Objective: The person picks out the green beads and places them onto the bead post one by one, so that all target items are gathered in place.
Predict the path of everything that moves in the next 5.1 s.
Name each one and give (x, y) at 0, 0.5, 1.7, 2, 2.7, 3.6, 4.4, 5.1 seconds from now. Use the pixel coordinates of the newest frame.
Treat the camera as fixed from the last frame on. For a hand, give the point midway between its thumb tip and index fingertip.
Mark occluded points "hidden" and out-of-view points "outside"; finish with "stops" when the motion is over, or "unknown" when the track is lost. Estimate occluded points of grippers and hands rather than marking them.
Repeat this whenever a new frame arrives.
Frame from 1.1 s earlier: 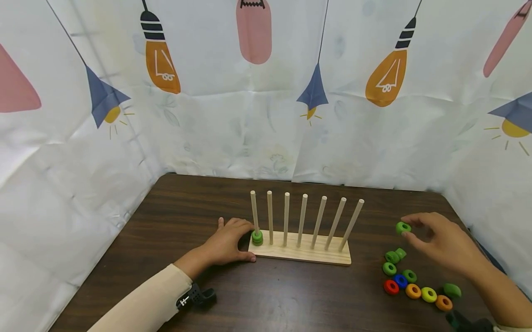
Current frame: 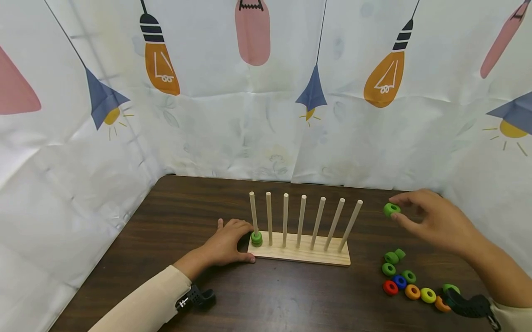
green ring bead: (391, 209) (386, 203) (363, 194) (357, 195) (342, 194) (323, 194) (307, 192) (295, 191)
right hand: (386, 213) (380, 205) (358, 198) (352, 198) (336, 197) (316, 197) (298, 194) (286, 193)

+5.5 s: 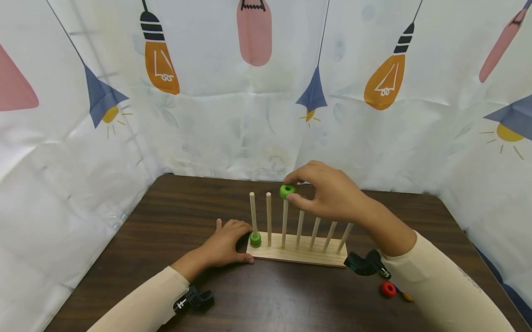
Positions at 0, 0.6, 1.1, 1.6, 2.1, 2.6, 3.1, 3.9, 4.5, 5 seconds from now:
green ring bead: (288, 192) (274, 191) (264, 190) (255, 190) (251, 191) (255, 233) stops
right hand: (279, 194) (265, 193) (254, 192) (245, 192) (241, 194) (255, 193) (295, 195) (344, 205) (373, 226) (391, 248)

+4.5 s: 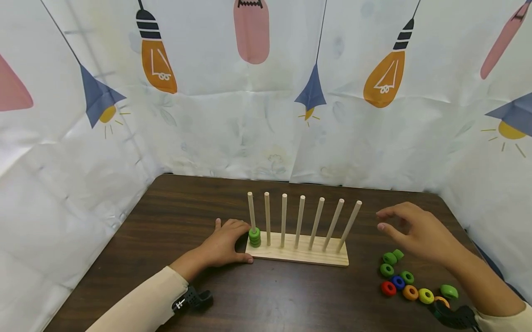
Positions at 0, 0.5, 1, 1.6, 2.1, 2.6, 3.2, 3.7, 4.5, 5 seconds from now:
green ring bead: (398, 254) (398, 254) (398, 254) (397, 254) (397, 254) (399, 248) (399, 233) (398, 221) (392, 206) (383, 201)
right hand: (373, 225) (391, 247) (395, 262) (391, 263) (389, 262) (391, 254) (391, 238) (390, 225) (382, 210) (374, 206)

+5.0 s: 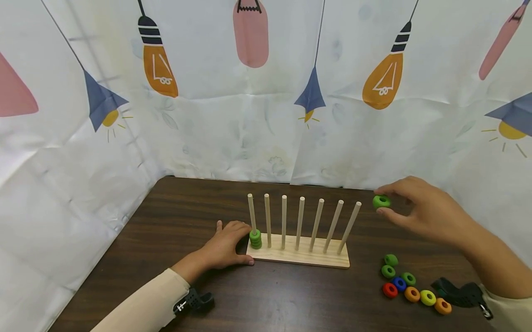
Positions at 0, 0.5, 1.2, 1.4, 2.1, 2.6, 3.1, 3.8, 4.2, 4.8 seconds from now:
green ring bead: (382, 202) (373, 200) (363, 197) (358, 198) (342, 197) (330, 197) (319, 196) (303, 194) (296, 195) (283, 194)
right hand: (374, 208) (364, 205) (354, 203) (349, 203) (332, 202) (320, 202) (309, 201) (292, 198) (284, 199) (271, 199)

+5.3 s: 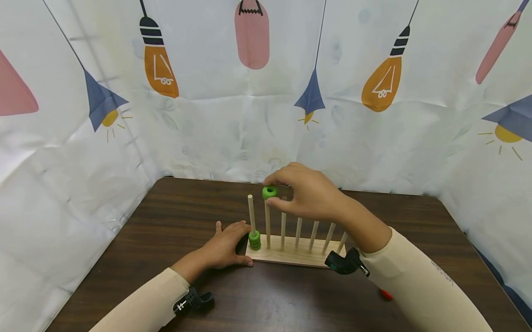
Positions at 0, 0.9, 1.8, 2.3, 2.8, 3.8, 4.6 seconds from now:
green ring bead: (269, 193) (250, 193) (254, 231) stops
right hand: (257, 197) (237, 197) (263, 200) (309, 198) (349, 208) (376, 259) (387, 265)

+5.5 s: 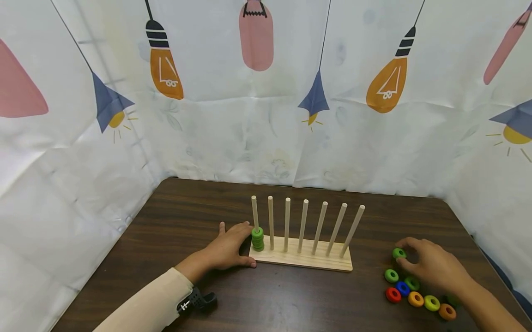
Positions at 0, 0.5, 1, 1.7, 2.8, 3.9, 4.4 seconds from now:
green ring bead: (399, 254) (395, 238) (393, 227) (389, 216) (374, 202) (350, 200) (338, 199)
right hand: (391, 259) (386, 243) (385, 231) (380, 219) (366, 207) (342, 204) (329, 204)

